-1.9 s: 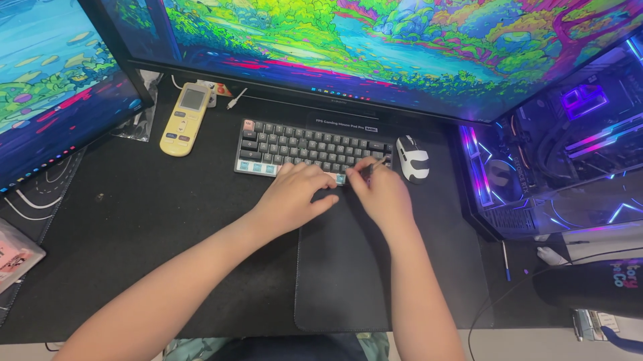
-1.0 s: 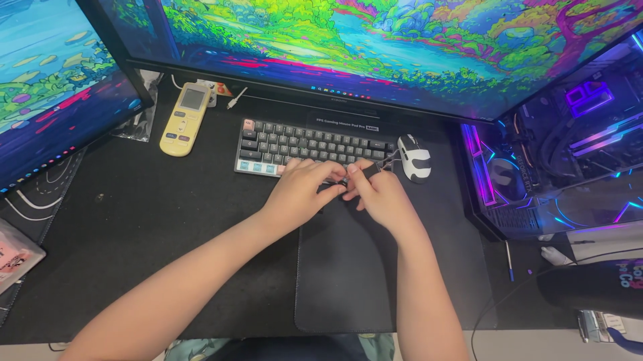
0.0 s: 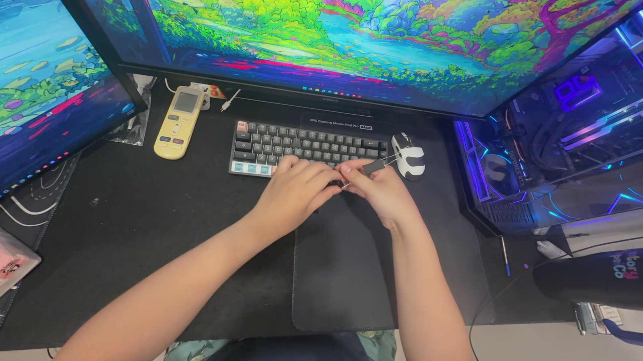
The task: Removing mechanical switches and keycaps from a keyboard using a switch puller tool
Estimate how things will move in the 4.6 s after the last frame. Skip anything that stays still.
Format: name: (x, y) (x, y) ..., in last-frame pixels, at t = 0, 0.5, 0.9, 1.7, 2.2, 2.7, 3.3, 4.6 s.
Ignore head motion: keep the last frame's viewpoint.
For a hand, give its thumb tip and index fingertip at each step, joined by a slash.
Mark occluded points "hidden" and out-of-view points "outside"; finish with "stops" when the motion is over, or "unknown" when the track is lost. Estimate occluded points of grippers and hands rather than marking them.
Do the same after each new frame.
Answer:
black keycap and switch puller: (374, 166) (379, 165) (387, 158) (371, 172) (382, 164) (370, 174) (369, 172) (354, 196)
black keycap: (338, 185) (336, 186) (322, 206) stops
black keycap: hidden hidden (355, 179) (356, 177) (358, 176) (338, 185) (335, 186) (332, 208)
left hand: (340, 189)/(338, 176) (340, 194)/(339, 180) (324, 212)/(323, 204) (333, 211)/(327, 187) (334, 199)/(334, 180) (335, 193)/(337, 176) (336, 192)/(338, 180) (306, 177)/(307, 172)
right hand: (342, 168)/(338, 170) (351, 161)/(349, 164) (369, 150)/(361, 170) (352, 176)/(357, 179) (363, 159)/(360, 175) (344, 167)/(339, 188) (340, 172)/(336, 180) (336, 217)/(333, 204)

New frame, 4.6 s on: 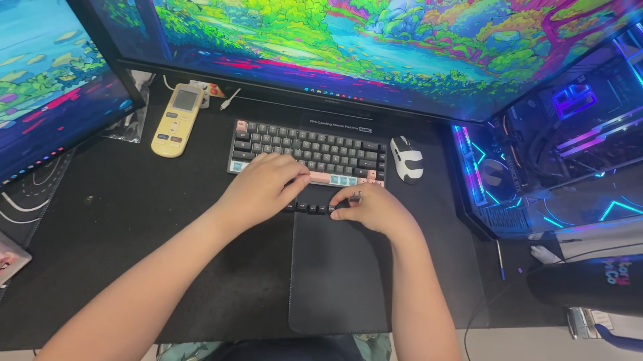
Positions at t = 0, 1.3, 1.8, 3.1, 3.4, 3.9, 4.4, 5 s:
black keycap and switch puller: (354, 198) (383, 172) (396, 167) (405, 170) (406, 171) (402, 173) (411, 167) (394, 169)
pink arrow keycap: (363, 182) hidden (367, 180) (341, 216) stops
left hand: (306, 179)/(307, 173) (317, 187)/(319, 182) (366, 185)/(368, 176) (341, 223)/(355, 204) (331, 230)/(347, 206) (340, 226)/(344, 207) (341, 220)/(338, 208) (341, 221)/(335, 209)
right hand: (336, 219)/(332, 206) (366, 180)/(366, 181) (378, 167)/(374, 180) (387, 170)/(382, 188) (388, 171)/(383, 187) (385, 175)/(379, 188) (393, 166)/(389, 175) (373, 180)/(375, 179)

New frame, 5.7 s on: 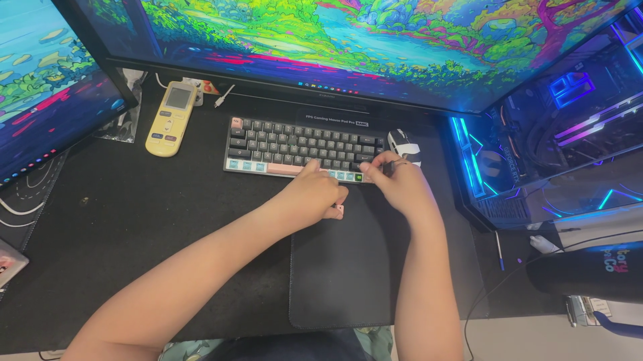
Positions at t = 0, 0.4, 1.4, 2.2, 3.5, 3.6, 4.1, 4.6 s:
black keycap and switch puller: (389, 167) (387, 161) (381, 162) (388, 163) (389, 150) (387, 155) (367, 191) (357, 189)
pink arrow keycap: (367, 177) (367, 177) hidden (367, 174) (369, 155) (368, 152) (359, 209) (350, 211)
left hand: (339, 217)/(333, 205) (340, 223)/(334, 203) (356, 186)/(353, 172) (368, 181)/(366, 170) (366, 158)/(367, 152) (367, 154)/(365, 148) (339, 230)/(342, 202) (340, 212)/(336, 204)
right hand: (366, 166)/(371, 171) (373, 163)/(372, 176) (367, 170)/(374, 170) (375, 172)/(373, 174) (389, 159)/(374, 146) (368, 172)/(366, 150) (362, 221)/(370, 211) (354, 222)/(353, 212)

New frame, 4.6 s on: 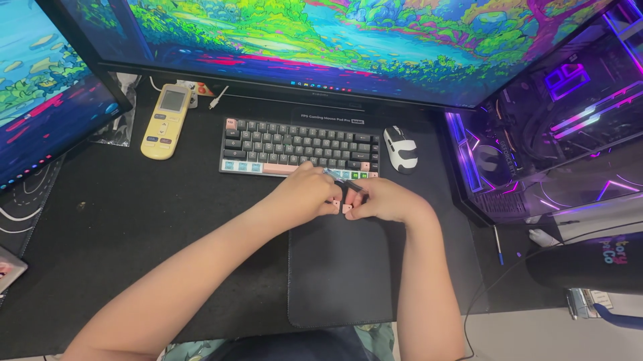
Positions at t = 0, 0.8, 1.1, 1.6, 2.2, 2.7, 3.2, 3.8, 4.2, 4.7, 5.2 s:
black keycap and switch puller: (354, 187) (348, 184) (348, 183) (346, 182) (409, 148) (398, 160) (390, 166) (395, 162) (401, 161) stops
pink arrow keycap: (373, 175) (373, 175) (373, 175) (373, 175) (373, 175) (373, 175) (372, 176) (374, 176) (368, 175) (361, 205) (354, 205)
left hand: (337, 210)/(333, 202) (322, 216)/(326, 201) (327, 212)/(326, 200) (329, 209)/(325, 192) (338, 210)/(332, 189) (347, 211)/(347, 197) (337, 209)/(341, 198) (340, 205)/(337, 197) (355, 208)/(351, 177) (359, 213)/(359, 200) (351, 208)/(353, 200)
right hand: (351, 220)/(349, 210) (344, 215)/(342, 201) (343, 215)/(345, 205) (341, 214)/(339, 201) (405, 152)/(393, 163) (386, 167)/(377, 168) (377, 170)/(375, 174) (379, 163)/(379, 171) (380, 160)/(376, 174) (391, 164)/(390, 171) (387, 167)/(385, 179)

